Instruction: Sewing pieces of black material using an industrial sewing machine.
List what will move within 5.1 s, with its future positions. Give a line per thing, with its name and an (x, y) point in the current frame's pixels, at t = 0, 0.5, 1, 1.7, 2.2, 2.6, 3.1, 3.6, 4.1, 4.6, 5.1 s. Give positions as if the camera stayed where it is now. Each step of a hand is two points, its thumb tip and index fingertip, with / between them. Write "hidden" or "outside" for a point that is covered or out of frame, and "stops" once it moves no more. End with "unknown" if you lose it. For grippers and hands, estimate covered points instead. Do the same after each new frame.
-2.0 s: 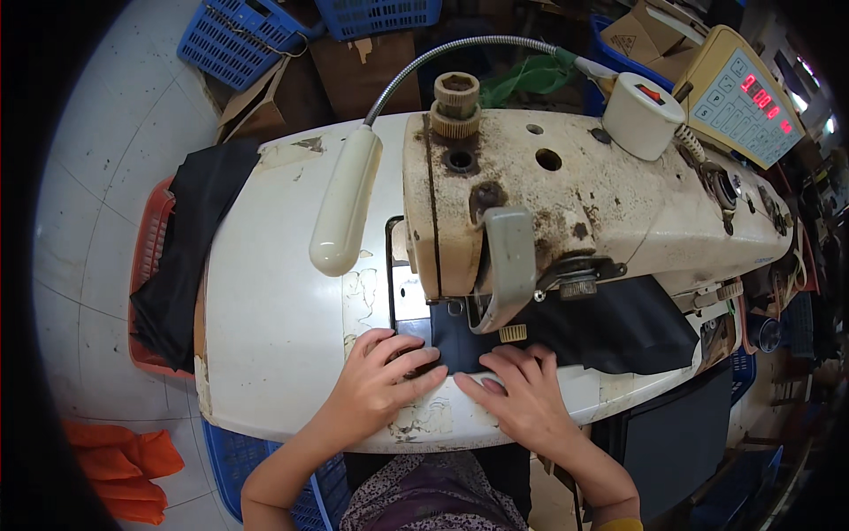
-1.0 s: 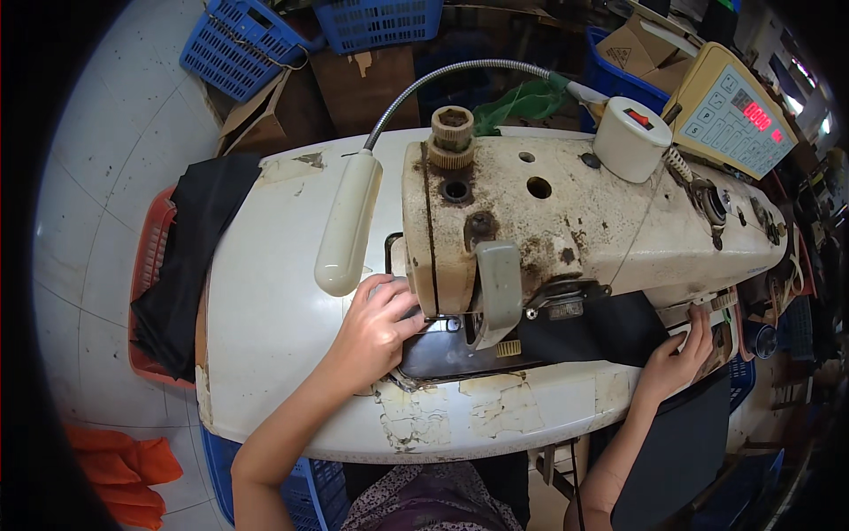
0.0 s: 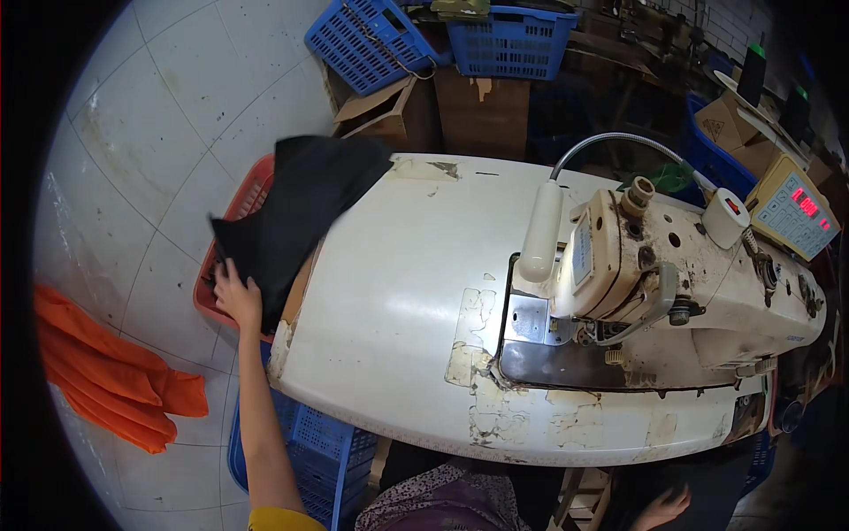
black fabric piece: (295, 212) (257, 245) (273, 227) (285, 233) stops
black fabric piece: (696, 489) (696, 489) (692, 496) (715, 441) (617, 419) (619, 397) stops
left hand: (240, 284)/(227, 262) (232, 307)/(205, 302) (269, 299)/(250, 274) (593, 513)/(600, 470) (512, 438)/(509, 402) (541, 461)/(558, 412) (521, 361)/(527, 338) (496, 370)/(515, 356) (491, 371)/(504, 357) (510, 362)/(501, 359) (514, 365)/(512, 358)
right hand: (673, 488)/(688, 482) (658, 494)/(676, 501) (664, 503)/(674, 499) (610, 474)/(628, 457) (603, 407)/(618, 367) (580, 385)/(592, 354) (551, 367)/(566, 349) (564, 375)/(551, 352) (555, 399)/(537, 363) (552, 400)/(531, 355) (551, 395)/(537, 363)

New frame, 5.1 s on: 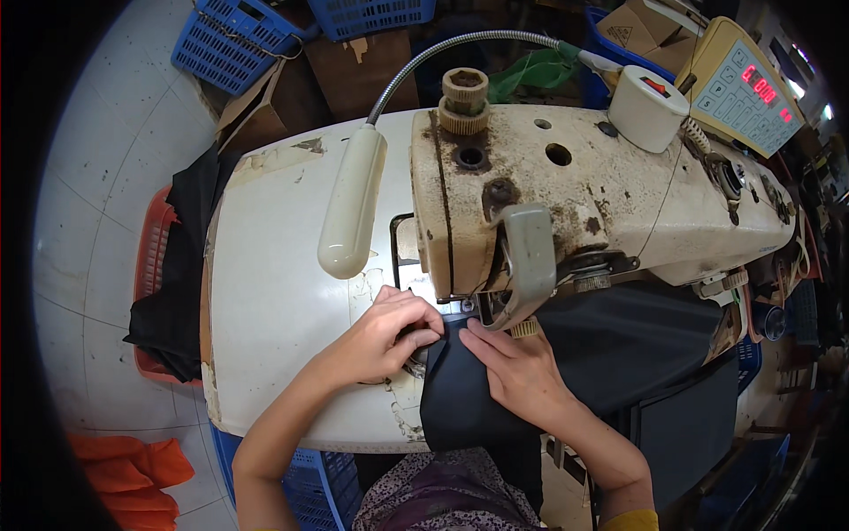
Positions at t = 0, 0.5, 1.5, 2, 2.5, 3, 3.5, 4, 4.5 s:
left hand: (434, 341)/(430, 334) (438, 332)/(431, 320) (456, 363)/(453, 316) (457, 350)/(457, 313) (455, 345)/(455, 310) (454, 341)/(454, 309) (468, 452)/(466, 423) (460, 461)/(473, 422) (456, 431)/(469, 385)
right hand: (490, 360)/(461, 332) (492, 361)/(462, 334) (485, 346)/(467, 306) (634, 306)/(653, 275) (674, 320)/(685, 288) (616, 361)/(625, 330) (493, 458)/(476, 447) (492, 464)/(481, 455) (494, 437)/(481, 428)

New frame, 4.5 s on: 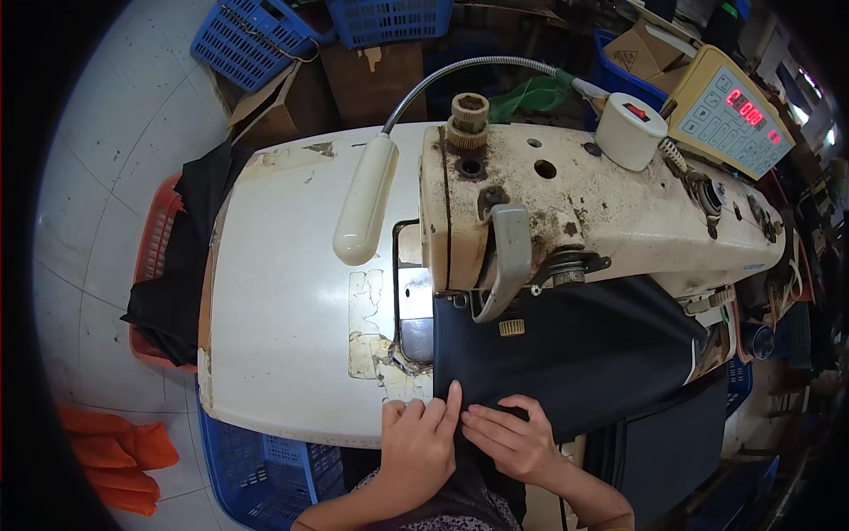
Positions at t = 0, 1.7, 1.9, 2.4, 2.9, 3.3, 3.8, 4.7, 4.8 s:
black fabric piece: (557, 352) (549, 341) (549, 342) (547, 342) (551, 343) (556, 330) (586, 320) (595, 311) (606, 306)
left hand: (444, 431)/(459, 386) (435, 423)/(428, 417) (437, 421)/(433, 416) (433, 429)/(443, 413) (429, 436)/(452, 416) (410, 400)/(449, 384) (408, 347)/(443, 329) (452, 226)/(451, 208) (447, 217)/(439, 193)
right hand: (480, 439)/(468, 428) (476, 424)/(477, 413) (476, 420)/(472, 409) (474, 423)/(451, 417) (482, 421)/(459, 416) (489, 391)/(457, 386) (663, 338)/(673, 316) (677, 322)/(691, 301) (682, 337)/(695, 319)

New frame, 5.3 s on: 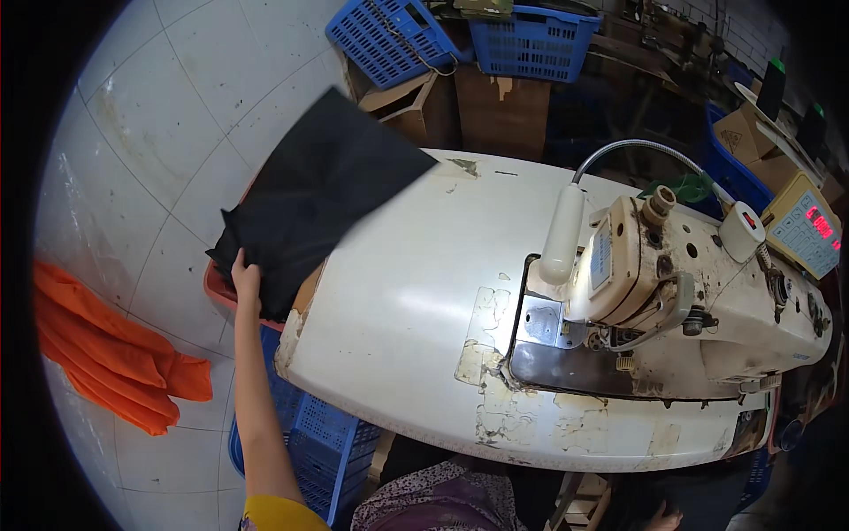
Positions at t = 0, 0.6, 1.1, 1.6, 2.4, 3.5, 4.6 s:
black fabric piece: (316, 192) (305, 218) stops
black fabric piece: (696, 498) (713, 497) (722, 515) (801, 438) (648, 402) (630, 403) (631, 405)
left hand: (256, 267)/(245, 245) (295, 269)/(279, 241) (349, 300)/(340, 266) (546, 490)/(569, 470) (547, 434)/(561, 400) (503, 368)/(532, 350) (530, 358)/(524, 354)
right hand: (663, 498)/(674, 507) (660, 505)/(664, 508) (671, 529)/(672, 524) (690, 490)/(690, 490) (587, 426)/(605, 388) (575, 376)/(557, 349) (564, 392)/(542, 351)

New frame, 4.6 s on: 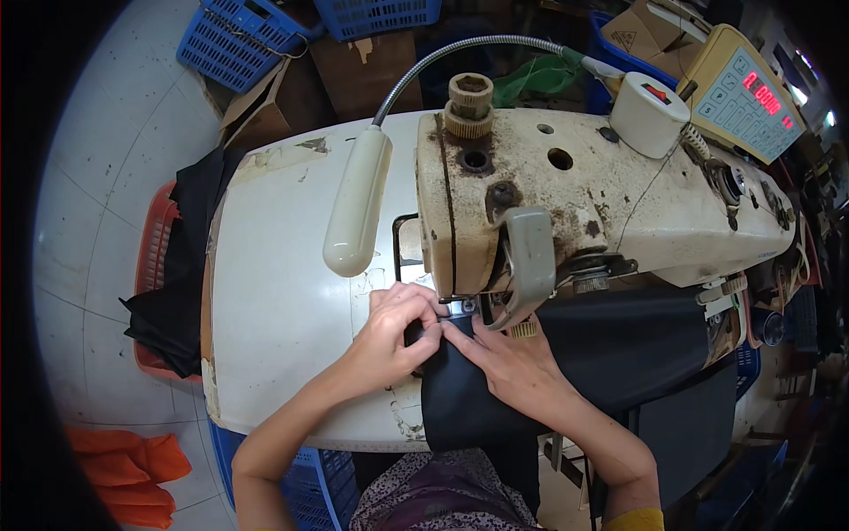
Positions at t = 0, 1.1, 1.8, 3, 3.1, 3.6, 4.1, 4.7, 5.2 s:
left hand: (434, 333)/(425, 331) (446, 327)/(438, 317) (455, 366)/(452, 338) (446, 344)/(451, 312) (447, 343)/(453, 311) (444, 342)/(448, 311) (447, 344)/(449, 316) (466, 453)/(473, 421) (460, 461)/(474, 419)
right hand: (490, 355)/(445, 322) (492, 352)/(464, 331) (489, 360)/(469, 328) (573, 322)/(581, 295) (657, 311)/(681, 284) (679, 323)/(683, 295) (642, 351)/(649, 325) (496, 458)/(483, 445) (493, 462)/(484, 453)

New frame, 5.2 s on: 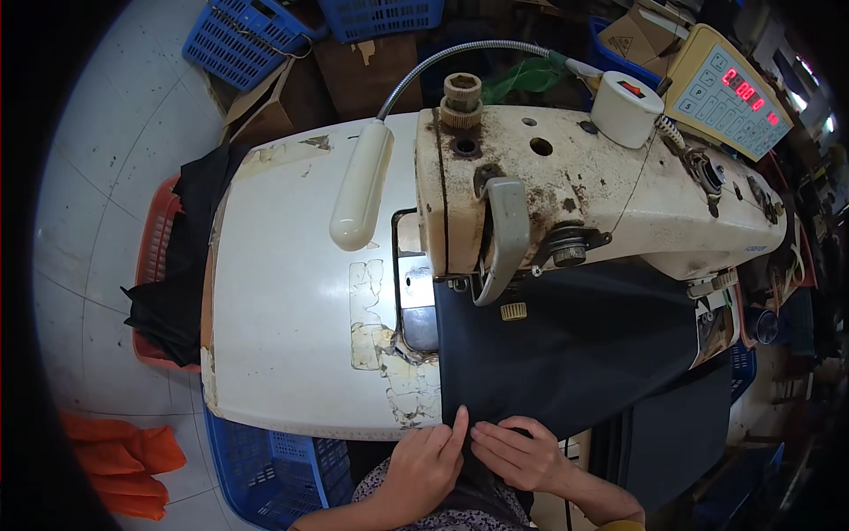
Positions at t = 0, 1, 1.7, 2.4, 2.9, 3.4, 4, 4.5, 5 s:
left hand: (454, 452)/(468, 409) (447, 364)/(456, 319) (442, 415)/(447, 373) (433, 430)/(457, 396) (433, 420)/(434, 405) (437, 410)/(431, 405) (436, 418)/(449, 402) (440, 418)/(451, 401) (441, 412)/(436, 405)
right hand: (487, 454)/(478, 445) (488, 374)/(469, 362) (479, 430)/(470, 406) (467, 427)/(469, 409) (472, 422)/(474, 407) (480, 407)/(481, 403) (480, 412)/(462, 402) (482, 416)/(483, 405) (487, 403)/(498, 398)

